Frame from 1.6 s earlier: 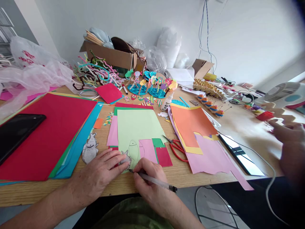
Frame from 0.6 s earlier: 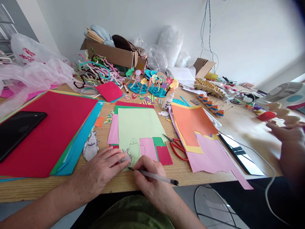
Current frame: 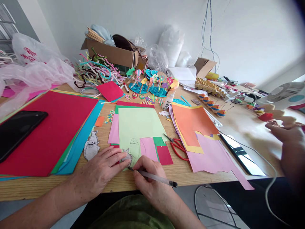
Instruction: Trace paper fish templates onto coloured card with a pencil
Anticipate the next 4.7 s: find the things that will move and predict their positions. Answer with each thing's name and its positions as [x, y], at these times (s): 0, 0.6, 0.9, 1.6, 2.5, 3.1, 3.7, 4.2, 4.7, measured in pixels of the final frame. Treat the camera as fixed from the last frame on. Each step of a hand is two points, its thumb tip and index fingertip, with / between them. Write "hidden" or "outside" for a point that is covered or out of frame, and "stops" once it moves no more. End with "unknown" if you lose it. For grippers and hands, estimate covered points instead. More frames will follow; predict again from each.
translucent pen with black ends: [153, 177] [152, 176] [154, 174] [149, 173] [143, 166] [172, 162] [143, 156] [142, 159] [141, 158]
left hand: [120, 166]/[131, 162] [120, 167]/[130, 162] [120, 166]/[131, 162] [119, 164]/[130, 161] [111, 159]/[130, 153] [110, 158]/[129, 151] [115, 161]/[128, 159] [112, 199]/[133, 191] [120, 176]/[132, 164]
right hand: [139, 172]/[136, 174] [138, 172]/[135, 174] [138, 172]/[136, 173] [136, 172]/[133, 172] [130, 163]/[128, 166] [151, 153]/[151, 157] [131, 150]/[127, 150] stops

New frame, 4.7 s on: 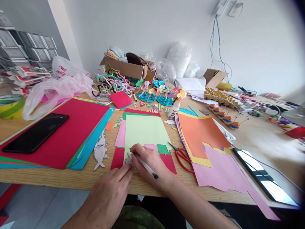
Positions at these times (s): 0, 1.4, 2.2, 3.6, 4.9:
translucent pen with black ends: [144, 163] [142, 157] [142, 158] [142, 156] [142, 154]
right hand: [134, 156]/[130, 154] [133, 164]/[129, 165] [131, 163]/[129, 164] [132, 163]/[129, 163] [132, 161]/[130, 160]

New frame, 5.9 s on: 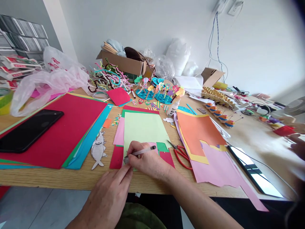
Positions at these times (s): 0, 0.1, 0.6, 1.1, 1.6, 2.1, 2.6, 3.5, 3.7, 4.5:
left hand: [120, 180]/[132, 170] [120, 180]/[132, 170] [120, 180]/[133, 169] [120, 180]/[132, 168] [118, 180]/[133, 170] [119, 179]/[132, 167] [118, 178]/[132, 167] [117, 178]/[132, 167] [118, 179]/[133, 167] [119, 174]/[135, 161]
right hand: [132, 158]/[129, 159] [131, 159]/[130, 158] [132, 158]/[130, 158] [131, 159]/[130, 158] [133, 157]/[131, 157] [133, 156]/[131, 156] [133, 156]/[132, 155] [133, 153]/[131, 154] stops

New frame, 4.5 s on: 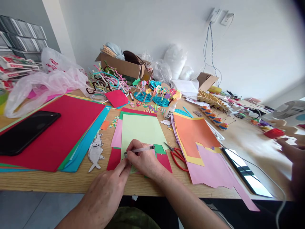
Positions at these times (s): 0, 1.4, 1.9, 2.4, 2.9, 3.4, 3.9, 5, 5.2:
translucent pen with black ends: [141, 149] [142, 149] [144, 148] [159, 173] [155, 184] [157, 183] [157, 184] [159, 181] [154, 185]
small white paper fish template: [127, 163] [127, 163] [127, 163] [127, 163] [126, 162] [127, 163] [126, 157] [95, 151] [95, 151]
left hand: [116, 177]/[133, 163] [114, 177]/[131, 162] [115, 178]/[130, 164] [118, 171]/[128, 163] [117, 162]/[129, 160] [121, 165]/[128, 164] [125, 155]/[127, 159] [113, 140]/[119, 142] [125, 130]/[130, 128]
right hand: [131, 154]/[128, 154] [133, 154]/[132, 155] [134, 153]/[133, 153] [145, 162]/[140, 163] [146, 171]/[140, 161] [149, 169]/[143, 163] [150, 171]/[144, 164] [152, 171]/[146, 167] [149, 179]/[143, 170]

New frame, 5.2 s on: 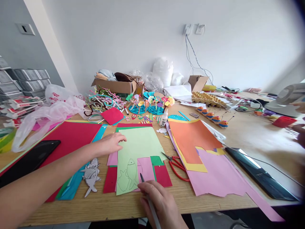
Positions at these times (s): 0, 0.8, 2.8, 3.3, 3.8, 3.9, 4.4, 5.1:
translucent pen with black ends: [150, 203] [157, 197] [141, 133] [139, 131] [151, 121] [159, 118] [192, 104] [207, 163]
light green card sheet: [138, 146] [138, 146] [138, 146] [137, 147] [139, 141] [141, 139] [157, 120] [175, 175]
left hand: [121, 146]/[126, 143] [127, 133]/[127, 130] unknown
right hand: [146, 196]/[137, 188] [152, 191]/[145, 181] [135, 131]/[135, 128] [134, 131]/[134, 127] [145, 121]/[141, 120] [149, 118]/[146, 117] [178, 105]/[178, 102] [191, 159]/[192, 156]

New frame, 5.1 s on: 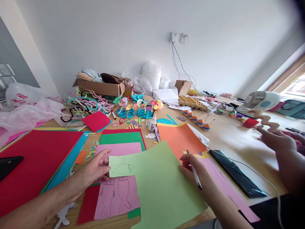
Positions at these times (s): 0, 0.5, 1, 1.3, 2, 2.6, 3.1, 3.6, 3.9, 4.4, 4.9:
translucent pen with black ends: [194, 170] [186, 181] [135, 169] [144, 166] [132, 176] [130, 176] [130, 176] [130, 177] [130, 177] stops
light green card sheet: [164, 184] [161, 185] [160, 178] stops
left hand: [113, 165]/[113, 152] [102, 179]/[117, 179] [101, 173]/[109, 181] [96, 175]/[113, 174] [100, 177]/[115, 174] stops
right hand: [179, 167]/[181, 163] [169, 162]/[160, 161] [126, 167]/[125, 166] [133, 159]/[133, 159] [126, 169]/[122, 168] stops

